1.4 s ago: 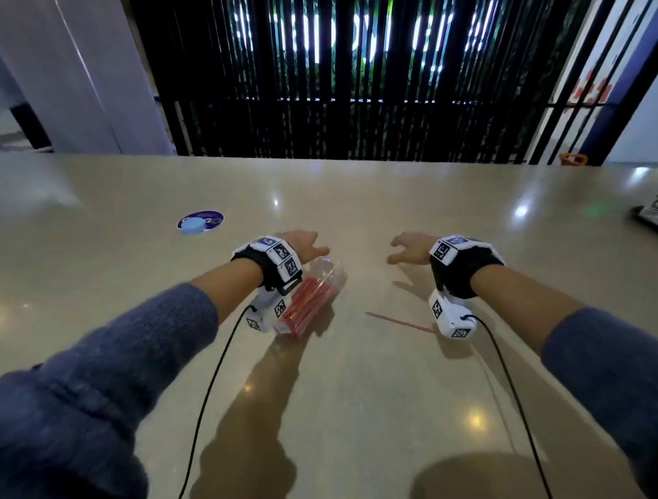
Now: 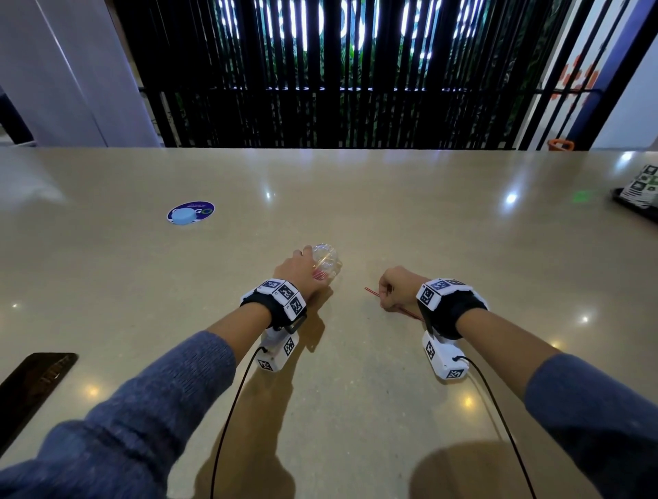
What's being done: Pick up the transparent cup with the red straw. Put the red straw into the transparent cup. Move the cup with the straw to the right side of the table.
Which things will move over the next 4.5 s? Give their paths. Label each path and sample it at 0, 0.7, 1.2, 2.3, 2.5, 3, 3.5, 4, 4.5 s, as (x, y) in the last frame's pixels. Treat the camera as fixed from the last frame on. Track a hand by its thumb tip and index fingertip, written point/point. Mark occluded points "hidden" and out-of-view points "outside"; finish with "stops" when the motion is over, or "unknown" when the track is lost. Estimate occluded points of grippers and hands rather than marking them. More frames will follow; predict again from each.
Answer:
transparent cup with red straws: (317, 274) (318, 275) (316, 268) (304, 242) (306, 241) (344, 225) (412, 220) (421, 226) (420, 226)
single red straw: (394, 306) (386, 303) (389, 287) hidden hidden hidden hidden hidden hidden
left hand: (333, 278)/(312, 249) (334, 281)/(312, 252) (329, 278)/(307, 268) (322, 249)/(299, 222) (325, 249)/(302, 221) (349, 238)/(330, 205) (304, 280)/(287, 249) (300, 289)/(286, 268) (290, 280)/(281, 274)
right hand: (390, 304)/(393, 306) (394, 299)/(391, 306) (391, 281)/(386, 283) (318, 207)/(324, 187) (318, 216)/(342, 189) (328, 219)/(354, 191) (395, 205)/(426, 183) (404, 213)/(436, 193) (401, 206)/(431, 179)

